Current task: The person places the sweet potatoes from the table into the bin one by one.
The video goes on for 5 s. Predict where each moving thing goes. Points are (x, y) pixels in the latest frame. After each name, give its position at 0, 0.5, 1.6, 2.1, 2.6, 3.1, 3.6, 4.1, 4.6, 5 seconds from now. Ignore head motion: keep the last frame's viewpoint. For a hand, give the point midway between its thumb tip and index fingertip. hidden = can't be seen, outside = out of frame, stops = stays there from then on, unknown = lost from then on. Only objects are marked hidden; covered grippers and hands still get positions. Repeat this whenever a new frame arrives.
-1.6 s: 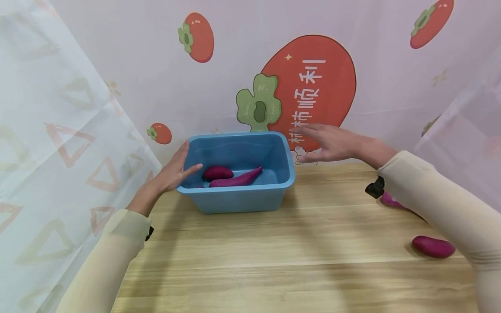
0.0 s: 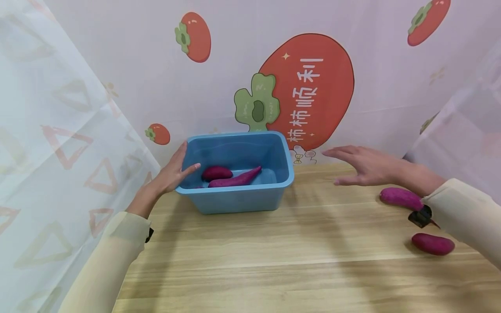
right hand: (330, 169) (345, 182) (378, 207) (390, 214) (400, 223) (408, 233) (413, 242) (414, 244) stops

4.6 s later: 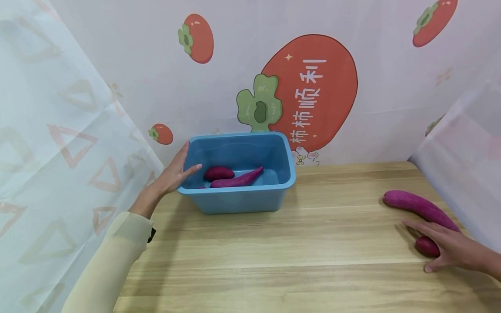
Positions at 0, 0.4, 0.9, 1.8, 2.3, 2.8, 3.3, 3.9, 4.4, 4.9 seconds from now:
short dark purple sweet potato: (431, 248) (431, 248) (432, 247) (428, 238) (425, 234) (417, 225) (412, 210) (404, 197) (398, 188) (390, 179)
right hand: (416, 248) (416, 250) (416, 250) (414, 245) (413, 240) (409, 228) (405, 213) (394, 202) (389, 195) (381, 186)

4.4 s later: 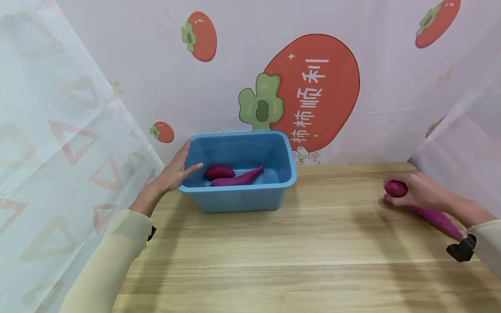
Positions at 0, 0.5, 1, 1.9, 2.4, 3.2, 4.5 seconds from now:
short dark purple sweet potato: (399, 189) (391, 180) (383, 171) (367, 156) (355, 151) (333, 147) (292, 148)
right hand: (390, 196) (382, 186) (374, 178) (360, 164) (347, 158) (325, 154) (288, 156)

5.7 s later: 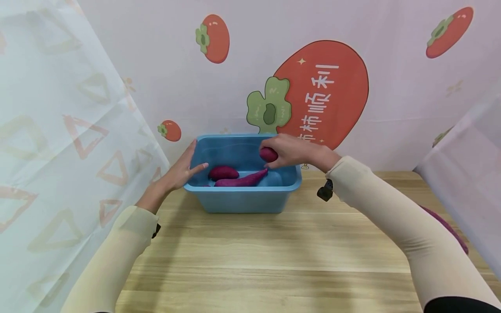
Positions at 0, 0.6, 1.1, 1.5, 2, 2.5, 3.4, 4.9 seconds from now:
short dark purple sweet potato: (270, 155) (264, 185) stops
right hand: (264, 163) (259, 157) (268, 154) (277, 155) (294, 154) (312, 156) (348, 170) (388, 200)

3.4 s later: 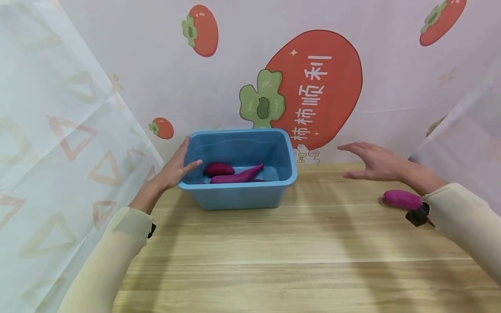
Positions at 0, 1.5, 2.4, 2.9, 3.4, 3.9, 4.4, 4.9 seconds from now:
long magenta sweet potato: (416, 204) (416, 204) (416, 204) (416, 204) (413, 203) (410, 203) (410, 200) (410, 195)
right hand: (343, 162) (383, 191) (392, 197) (391, 201) (390, 201) (390, 203) (391, 201) (392, 198)

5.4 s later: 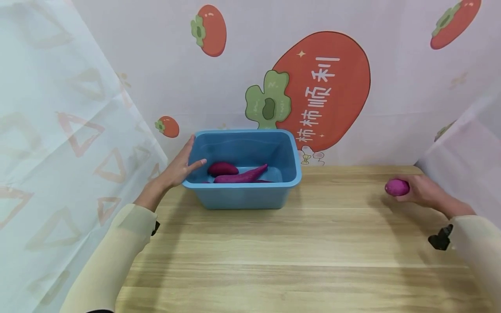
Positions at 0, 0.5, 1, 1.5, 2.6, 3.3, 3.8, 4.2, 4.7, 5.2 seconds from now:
long magenta sweet potato: (411, 191) (410, 181) (402, 171) (392, 161) (362, 147) (335, 145) (317, 144) (303, 144) (283, 144) (266, 145)
right hand: (395, 192) (393, 181) (385, 174) (376, 165) (345, 152) (318, 150) (305, 150) (291, 152) (274, 152) (257, 153)

